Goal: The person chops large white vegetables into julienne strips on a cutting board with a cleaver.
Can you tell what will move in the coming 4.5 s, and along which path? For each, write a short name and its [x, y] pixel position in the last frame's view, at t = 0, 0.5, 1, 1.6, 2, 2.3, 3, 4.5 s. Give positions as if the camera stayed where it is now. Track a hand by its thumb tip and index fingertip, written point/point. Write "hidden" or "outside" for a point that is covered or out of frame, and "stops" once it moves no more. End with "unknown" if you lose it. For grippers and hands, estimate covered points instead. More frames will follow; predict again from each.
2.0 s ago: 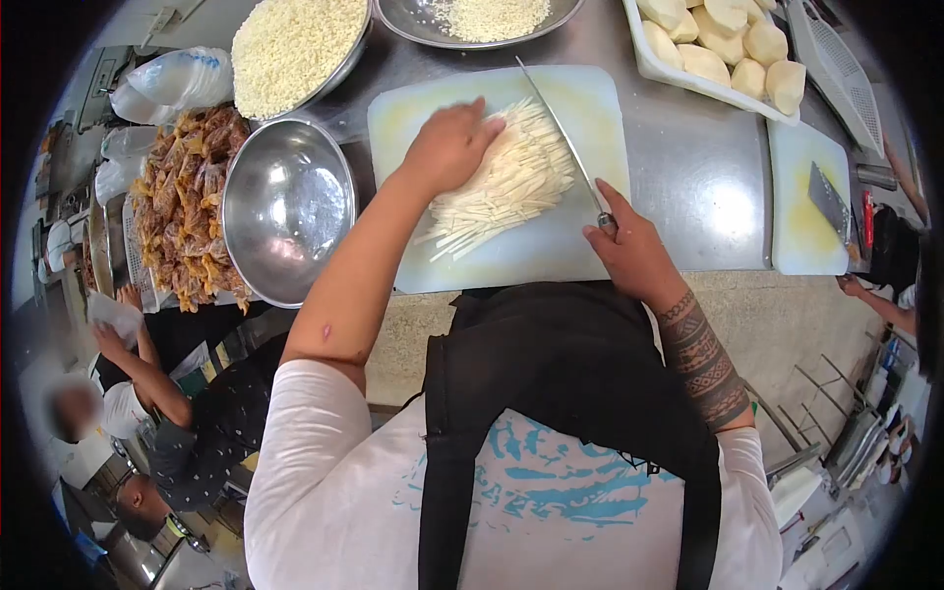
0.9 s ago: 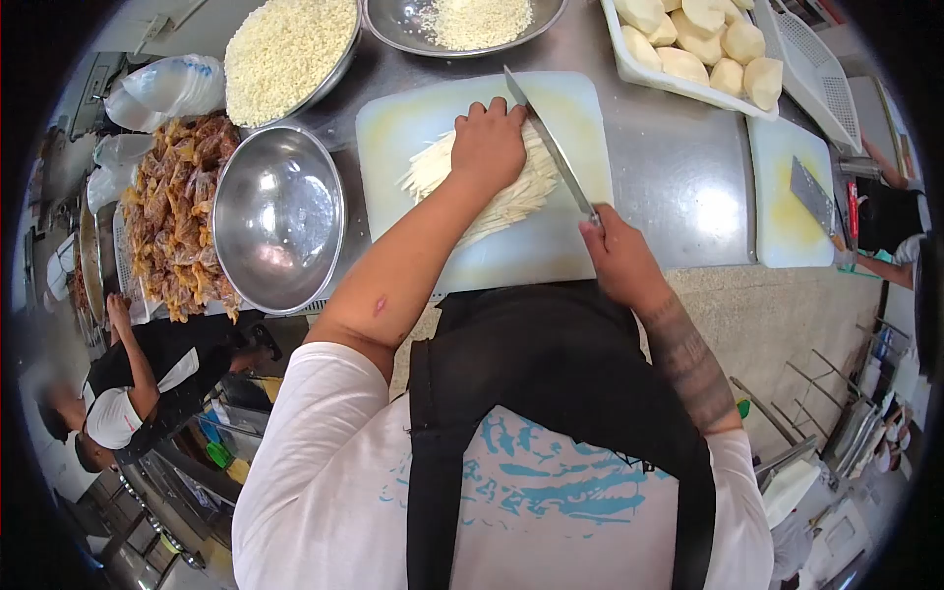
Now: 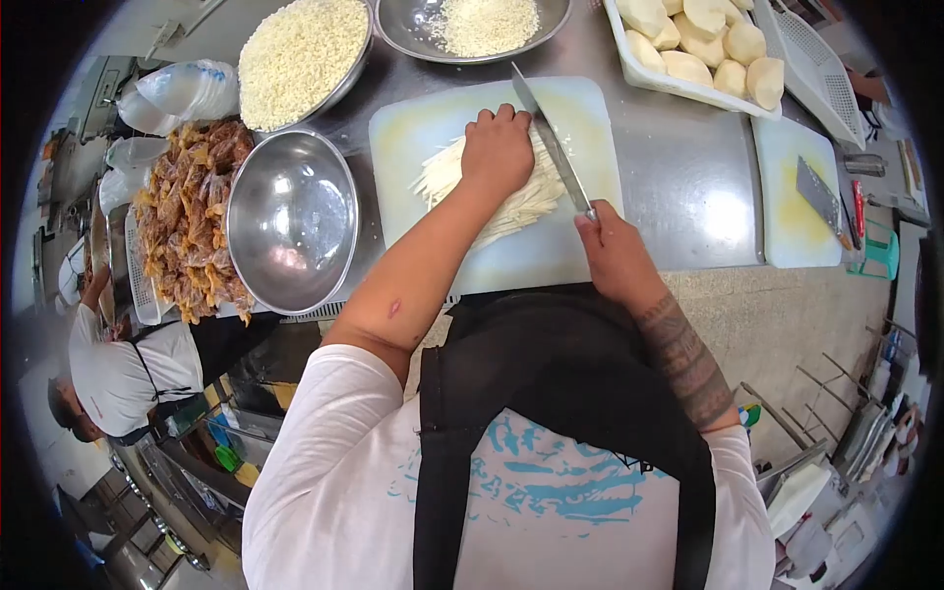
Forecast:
long steel kitchen knife: [555, 145] [549, 147] [537, 138] [534, 143] [536, 147] [541, 148] [549, 147] [549, 159]
left hand: [520, 133]/[519, 123] [522, 134]/[520, 126] [499, 124]/[480, 104] [510, 155]/[479, 136] [509, 155]/[486, 152] [509, 148]/[479, 136] [514, 157]/[489, 136] [503, 155]/[503, 138]

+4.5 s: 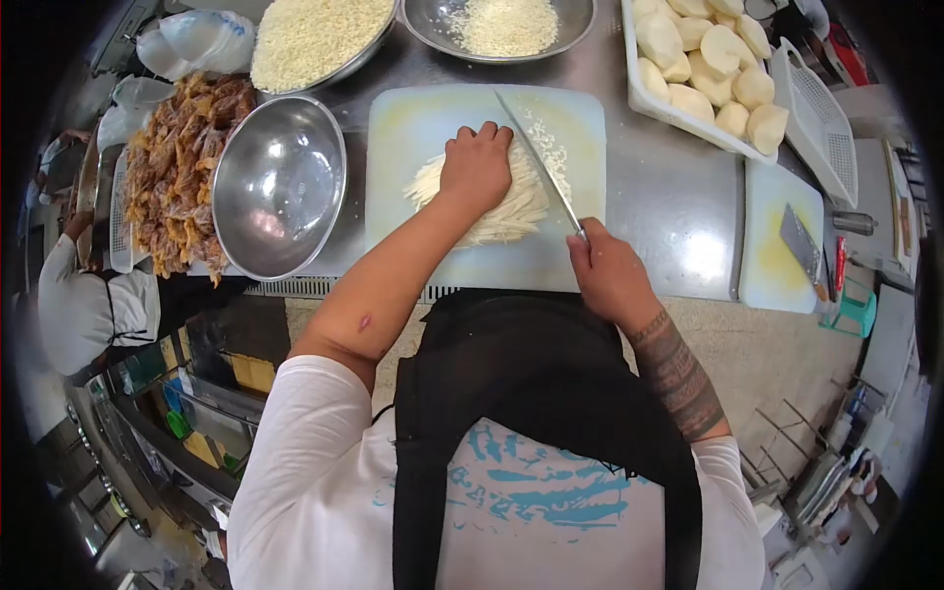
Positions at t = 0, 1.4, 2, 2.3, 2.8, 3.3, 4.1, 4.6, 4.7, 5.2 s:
long steel kitchen knife: [541, 165] [526, 153] [542, 158] [547, 157] [527, 148] [532, 156] [524, 161] [525, 172] [522, 158] [522, 160]
bunch of white vegetable strips: [481, 189] [480, 189] [469, 186] [469, 183] [464, 181] [467, 173] stops
left hand: [496, 155]/[500, 139] [499, 149]/[499, 134] [530, 213]/[508, 152] [537, 220]/[513, 154] [516, 179]/[501, 145] [505, 172]/[515, 155] stops
right hand: [573, 241]/[582, 234] [555, 219]/[566, 224] [570, 231]/[580, 235] [567, 231]/[576, 240] [538, 223]/[553, 228] [553, 228]/[564, 234] [539, 243]/[550, 249] [533, 250]/[541, 258] [529, 237]/[541, 243] [521, 241]/[530, 253]

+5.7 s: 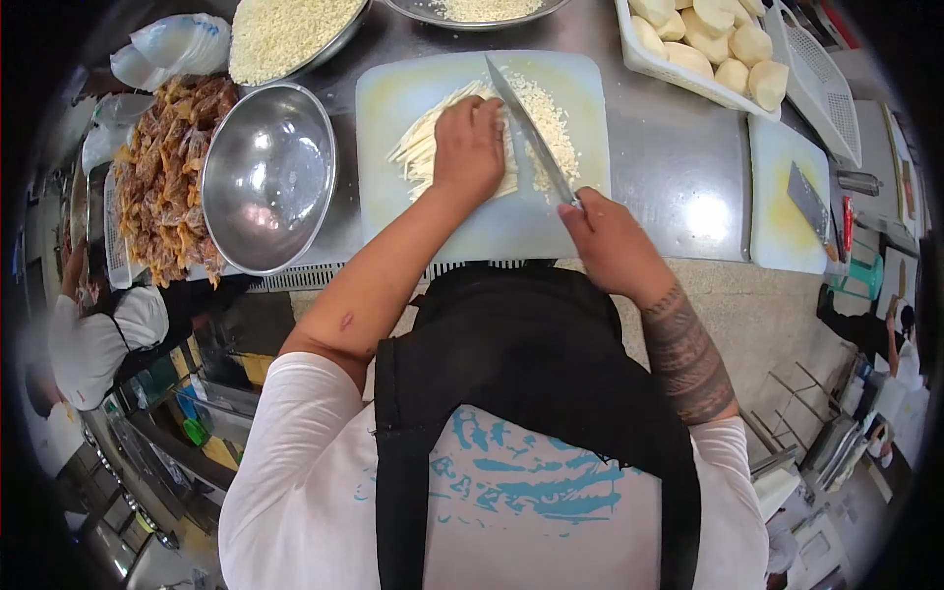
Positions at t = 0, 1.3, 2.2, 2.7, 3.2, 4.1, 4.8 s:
long steel kitchen knife: [534, 137] [514, 112] [497, 93] [498, 101] stops
left hand: [500, 133]/[501, 109] [481, 104]/[475, 102] [478, 107]/[476, 91] [473, 107]/[471, 96] [472, 109]/[471, 99] stops
right hand: [562, 207]/[580, 215] [557, 181]/[566, 185] [549, 143]/[560, 156] [545, 161]/[557, 169] [542, 161]/[556, 168] [536, 180]/[553, 188] [541, 173]/[561, 184]

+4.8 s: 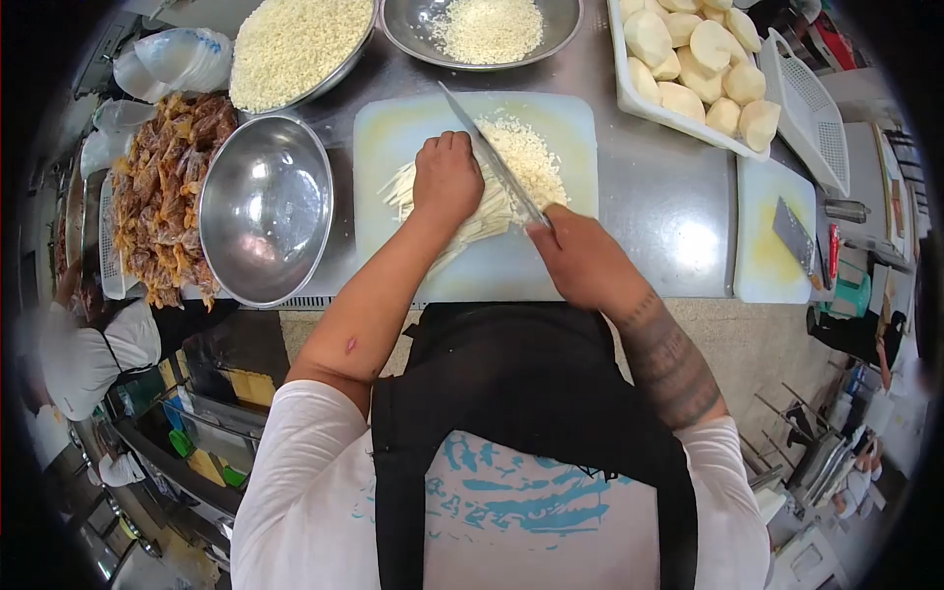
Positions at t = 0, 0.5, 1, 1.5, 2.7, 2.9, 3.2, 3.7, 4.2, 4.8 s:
long steel kitchen knife: [494, 158] [485, 153] [506, 166] [492, 164] [488, 176] [486, 176] [483, 175] [479, 171] [476, 167] [479, 174]
bunch of white vegetable strips: [450, 198] [449, 197] [442, 196] [439, 189] stops
left hand: [467, 156]/[465, 149] [466, 152]/[461, 139] [508, 219]/[466, 159] [470, 173]/[460, 152] stops
right hand: [532, 227]/[551, 235] [519, 211]/[534, 220] [543, 238]/[551, 238] [527, 235]/[533, 228] [515, 251]/[528, 253] [514, 259]/[526, 259] [510, 262]/[523, 265] [499, 253]/[515, 256] [493, 242]/[508, 245] [488, 258]/[502, 267]

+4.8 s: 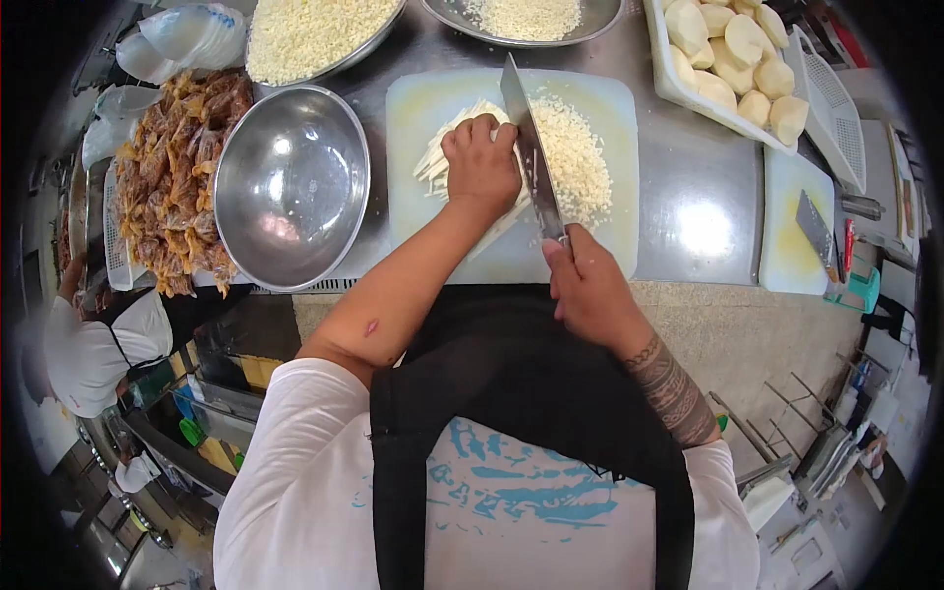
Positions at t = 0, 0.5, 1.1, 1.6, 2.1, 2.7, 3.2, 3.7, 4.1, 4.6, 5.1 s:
long steel kitchen knife: [533, 152] [538, 147] [571, 141] [524, 123] [517, 118] [510, 123] [511, 122] [507, 126] [510, 135] [497, 129] [497, 139]
left hand: [508, 149]/[513, 132] [513, 185]/[495, 141] [501, 165]/[463, 118] [493, 122]/[484, 113] [486, 128]/[481, 118] [485, 127]/[478, 119] [481, 126]/[476, 120] [479, 135]/[477, 123] stops
right hand: [542, 238]/[554, 248] [567, 228]/[582, 233] [607, 225]/[618, 233] [573, 190]/[588, 198] [573, 192]/[587, 197] [562, 191]/[576, 195] [557, 190]/[572, 193] [553, 182]/[568, 189] [556, 203]/[575, 209] [543, 191]/[560, 196] [547, 215]/[561, 216]

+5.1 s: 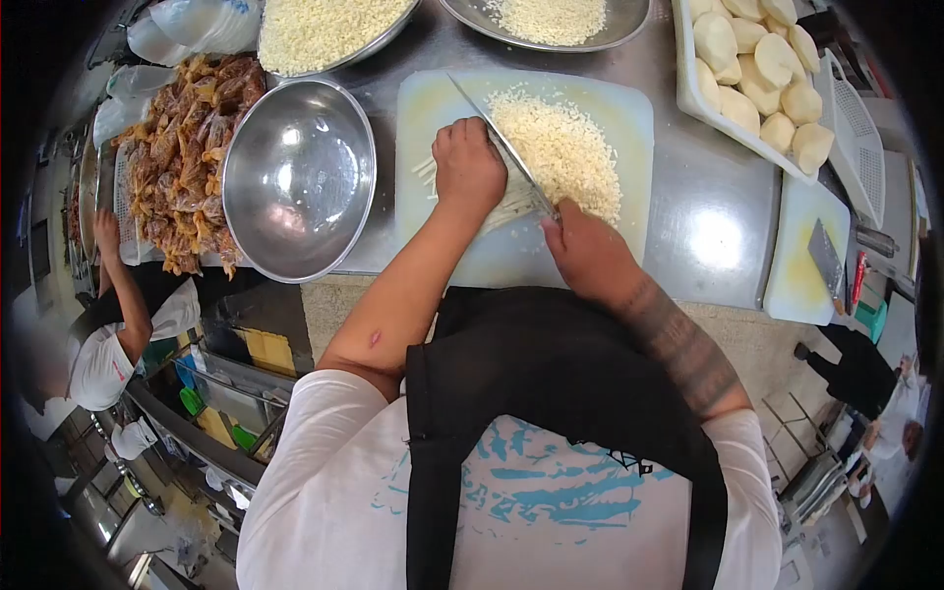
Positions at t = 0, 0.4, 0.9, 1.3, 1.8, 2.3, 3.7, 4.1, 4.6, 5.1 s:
long steel kitchen knife: [506, 147] [511, 159] [504, 158] [506, 182] [500, 175] [496, 169] [492, 193] [485, 175] [489, 193] [543, 168]
bunch of white vegetable strips: [472, 180] [472, 183] [472, 185] [468, 186] [467, 189] [465, 191] [458, 193] [455, 192] [455, 194] [463, 205]
left hand: [485, 142]/[483, 131] [483, 143]/[483, 132] [483, 145]/[482, 134] [481, 145]/[482, 134] [478, 147]/[480, 136] [478, 147]/[478, 135] [468, 152]/[468, 139] [468, 156]/[467, 141] [467, 152]/[465, 141] [464, 183]/[430, 141]
right hand: [550, 231]/[565, 231] [549, 234]/[566, 237] [541, 238]/[559, 242] [534, 267]/[554, 269] [528, 253]/[547, 256] [524, 245]/[541, 246] [523, 281]/[541, 280] [513, 252]/[531, 256] [515, 279]/[533, 283] [573, 248]/[590, 251]

